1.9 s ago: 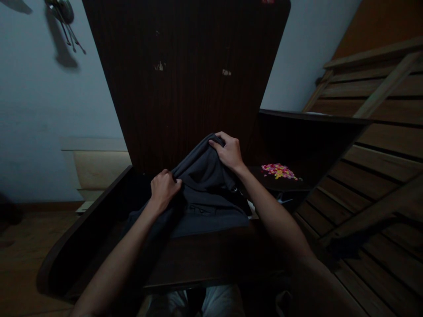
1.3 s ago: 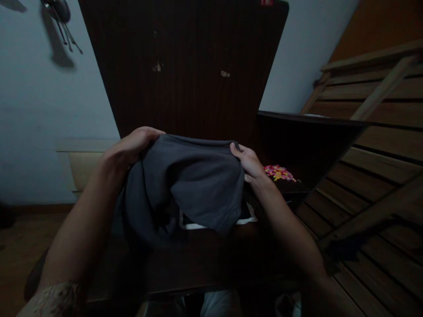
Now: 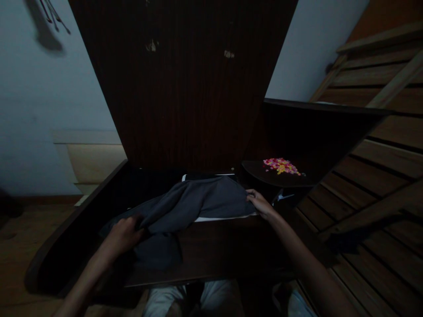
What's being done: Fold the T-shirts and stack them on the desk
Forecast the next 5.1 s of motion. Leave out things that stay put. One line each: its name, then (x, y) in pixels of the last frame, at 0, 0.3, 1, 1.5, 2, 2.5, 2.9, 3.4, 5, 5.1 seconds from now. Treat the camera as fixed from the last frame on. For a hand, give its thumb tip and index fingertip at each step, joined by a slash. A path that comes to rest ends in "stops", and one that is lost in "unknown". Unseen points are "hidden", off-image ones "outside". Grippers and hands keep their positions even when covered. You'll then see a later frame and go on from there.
dark gray garment: (184, 205) (182, 204) (184, 207) (186, 206) (187, 207) (186, 205) (192, 193) (194, 200) (186, 204) (188, 205)
left hand: (143, 231)/(145, 224) (136, 199)/(133, 203) (134, 214)/(136, 208) (137, 213)/(120, 200) (140, 223)/(130, 214) (119, 194)/(125, 189) (138, 174)/(136, 169) (152, 219)/(139, 221) (86, 186)/(92, 190) (93, 194)/(97, 198)
right hand: (246, 201)/(243, 194) (250, 202)/(247, 195) (253, 203)/(248, 197) (240, 192)/(240, 196) (239, 197)/(234, 190) (248, 189)/(243, 182) (251, 192)/(247, 184) (249, 203)/(244, 194) (249, 202)/(246, 196) (249, 202)/(247, 196)

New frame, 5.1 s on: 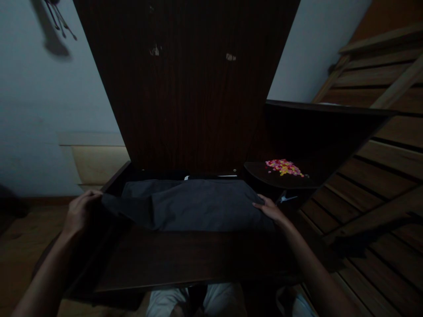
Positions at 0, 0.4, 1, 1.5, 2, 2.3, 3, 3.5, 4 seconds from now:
dark gray garment: (190, 206) (190, 207) (189, 206) (191, 206) (190, 206) (189, 204) (188, 208) (188, 208) (196, 215)
left hand: (98, 194)/(102, 199) (138, 214)/(134, 210) (125, 183)/(121, 181) (135, 186)/(138, 181) (136, 182)/(133, 181) (132, 171)/(124, 171) (132, 179)/(129, 178) (147, 180)/(148, 181) (181, 202)/(180, 199)
right hand: (252, 203)/(250, 197) (251, 203)/(252, 195) (254, 206)/(254, 199) (256, 207)/(255, 201) (256, 208)/(256, 203) (256, 207)/(256, 203) (256, 209)/(255, 204) (221, 206)/(218, 202) (181, 204)/(186, 196)

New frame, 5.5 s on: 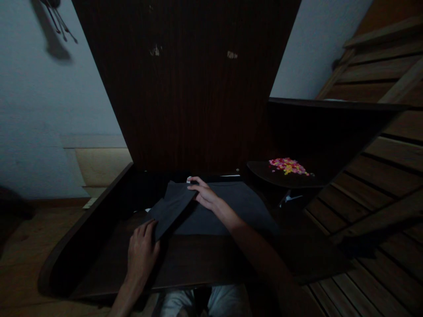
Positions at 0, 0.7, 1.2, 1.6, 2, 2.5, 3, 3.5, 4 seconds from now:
dark gray garment: (202, 213) (187, 212) (190, 214) (189, 214) (195, 212) stops
left hand: (153, 238)/(157, 223) (99, 231)/(104, 237) (112, 241)/(102, 246) (100, 257)/(99, 256) (133, 209)/(126, 210) (120, 193)/(117, 194) (126, 199)/(122, 202) (120, 203)/(113, 202) (120, 203)/(124, 192)
right hand: (188, 188)/(189, 181) (155, 177)/(149, 174) (175, 190)/(175, 188) (176, 184)/(179, 184) (188, 189)/(193, 184) (199, 188)/(203, 185) stops

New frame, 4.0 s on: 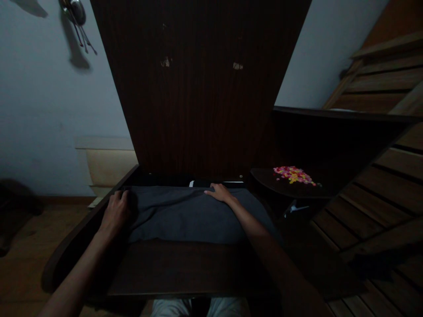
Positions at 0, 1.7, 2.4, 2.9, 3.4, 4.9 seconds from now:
dark gray garment: (196, 215) (193, 212) (216, 218) (218, 214) (215, 211) (197, 213)
right hand: (205, 192)/(209, 190) (208, 190)/(212, 188) (195, 201)/(198, 188) (223, 205)/(219, 195) (213, 187)/(213, 179) (166, 221)/(170, 205)

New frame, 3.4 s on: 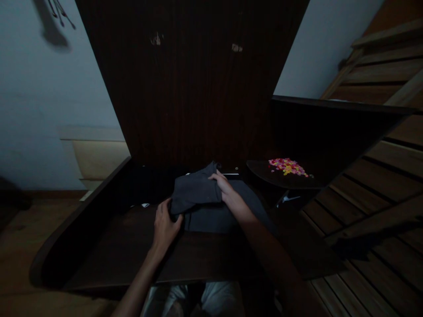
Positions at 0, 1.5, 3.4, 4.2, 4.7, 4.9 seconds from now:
dark gray garment: (210, 203) (193, 205) (215, 204) stops
left hand: (178, 213)/(172, 200) (107, 198)/(109, 193) (230, 225)/(237, 205) (184, 227)/(191, 220) (174, 232)/(184, 228) (172, 230)/(184, 215)
right hand: (209, 179)/(209, 171) (161, 213)/(165, 197) unknown

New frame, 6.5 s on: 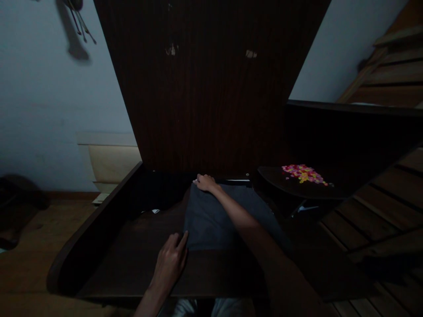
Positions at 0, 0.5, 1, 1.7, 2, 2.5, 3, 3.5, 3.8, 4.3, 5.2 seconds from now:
left hand: (181, 247)/(188, 233) (187, 244)/(194, 239) (196, 241)/(210, 231) (192, 240)/(206, 227) (192, 240)/(207, 226) (186, 242)/(204, 225) (190, 242)/(209, 229) (190, 243)/(211, 232) (185, 246)/(211, 232) (187, 244)/(207, 225) (185, 246)/(193, 217)
right hand: (194, 182)/(197, 182) (226, 182)/(230, 185) unknown

